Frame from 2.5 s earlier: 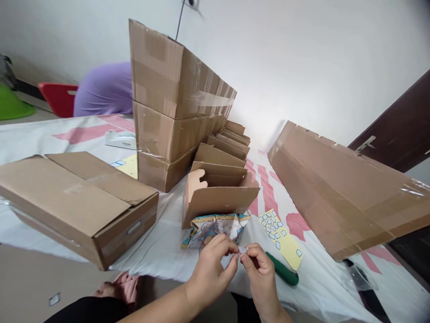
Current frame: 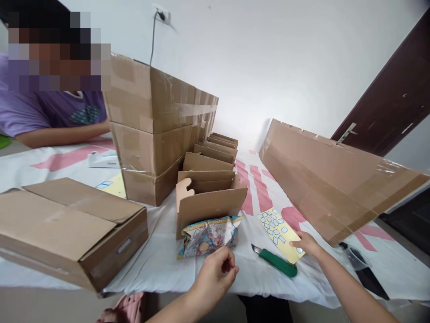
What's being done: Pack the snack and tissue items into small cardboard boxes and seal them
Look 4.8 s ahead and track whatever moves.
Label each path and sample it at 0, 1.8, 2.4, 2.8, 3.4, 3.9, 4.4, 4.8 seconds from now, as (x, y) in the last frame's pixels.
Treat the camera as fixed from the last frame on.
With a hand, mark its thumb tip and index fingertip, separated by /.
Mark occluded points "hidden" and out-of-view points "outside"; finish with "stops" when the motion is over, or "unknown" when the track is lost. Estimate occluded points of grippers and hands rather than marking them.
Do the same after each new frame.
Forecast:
colorful snack packet: (210, 236) (210, 236) (210, 236) (210, 236) (212, 227) (210, 198) (204, 201) (208, 194)
small open cardboard box: (210, 199) (210, 199) (210, 199) (210, 199) (210, 194) (208, 178) (206, 177) (214, 173)
yellow sticker sheet: (280, 235) hidden (112, 169) stops

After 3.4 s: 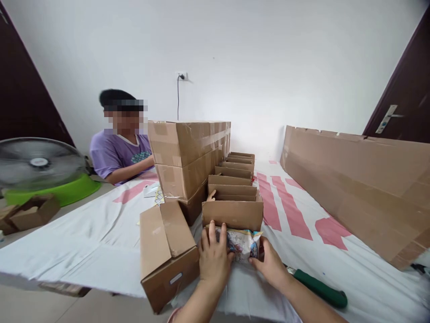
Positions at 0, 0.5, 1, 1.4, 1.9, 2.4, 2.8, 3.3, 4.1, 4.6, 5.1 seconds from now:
colorful snack packet: (239, 243) (232, 215) (229, 218) (232, 211) stops
small open cardboard box: (232, 211) (228, 196) (228, 195) (235, 189) stops
small taped cardboard box: (169, 253) (169, 253) (169, 253) (169, 253) (164, 247) (206, 259) (238, 263) (249, 264) (255, 275) (257, 270) (256, 269)
green utility knife: (318, 288) (318, 288) (318, 288) (318, 288) (318, 288) (318, 288) (318, 288) (308, 277) (230, 231) (283, 250) (324, 256)
left hand: (227, 251)/(224, 226) (223, 222)/(213, 205) (222, 230)/(214, 212) (243, 250)/(248, 240) (231, 299)/(237, 296) unknown
right hand: (253, 260)/(254, 239) (248, 227)/(253, 212) (244, 223)/(245, 211) (246, 217)/(252, 205) (145, 316)/(155, 260) (227, 297)/(224, 261) (283, 300)/(273, 270) (309, 277)/(301, 267) (242, 234)/(229, 227) (283, 247)/(277, 253) (328, 264)/(316, 251)

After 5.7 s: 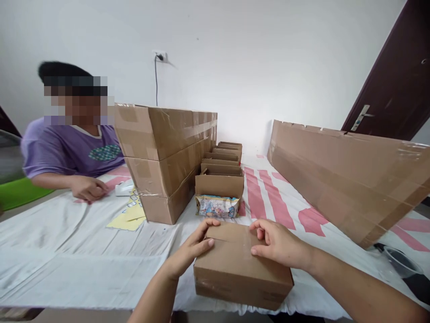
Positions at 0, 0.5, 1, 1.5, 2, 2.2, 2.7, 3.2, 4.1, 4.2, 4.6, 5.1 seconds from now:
right hand: (256, 243)/(253, 228) (253, 252)/(246, 235) (255, 252)/(244, 240) (252, 240)/(244, 238) (251, 231)/(245, 235) (251, 235)/(243, 236) (247, 232)/(244, 238) (249, 232)/(243, 238) (253, 234)/(248, 237) (253, 233)/(249, 237) (254, 233)/(250, 236) (253, 238)/(244, 236)

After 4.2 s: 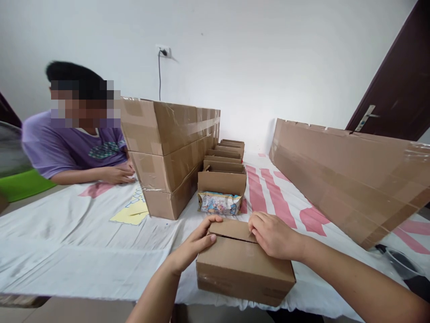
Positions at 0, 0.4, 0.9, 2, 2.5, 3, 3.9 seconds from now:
right hand: (257, 231)/(252, 235) (258, 231)/(253, 233) (257, 236)/(247, 233) (253, 235)/(249, 241) (259, 234)/(257, 241) (255, 240)/(247, 239) (256, 227)/(255, 233)

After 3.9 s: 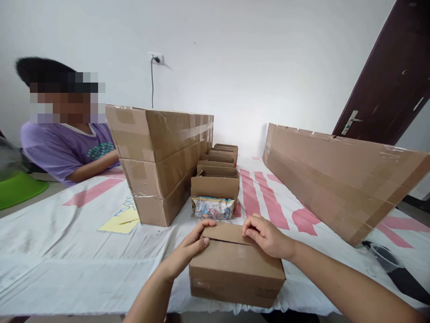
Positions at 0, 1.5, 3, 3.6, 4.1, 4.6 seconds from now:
small taped cardboard box: (236, 266) (240, 271) (240, 270) (240, 264) (243, 259) (239, 257)
strip of clear tape: (243, 249) (242, 255) (241, 258) (279, 231) outside outside
left hand: (208, 237)/(213, 225) (223, 249)/(224, 252) (219, 248)/(222, 251) (219, 249)/(222, 251) (227, 249)/(229, 240) (228, 249)/(227, 242)
right hand: (248, 229)/(247, 235) (245, 256)/(243, 254) (245, 254)/(243, 257) (278, 225)/(277, 228) outside outside

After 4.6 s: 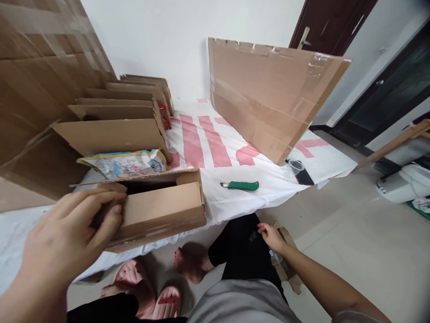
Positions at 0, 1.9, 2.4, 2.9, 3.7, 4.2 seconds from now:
small taped cardboard box: (148, 208) hidden (160, 207) (159, 208) (161, 214) (161, 211)
strip of clear tape: (255, 235) (277, 247) hidden hidden hidden hidden
right hand: (261, 233)/(256, 229) (274, 242)/(273, 240) unknown

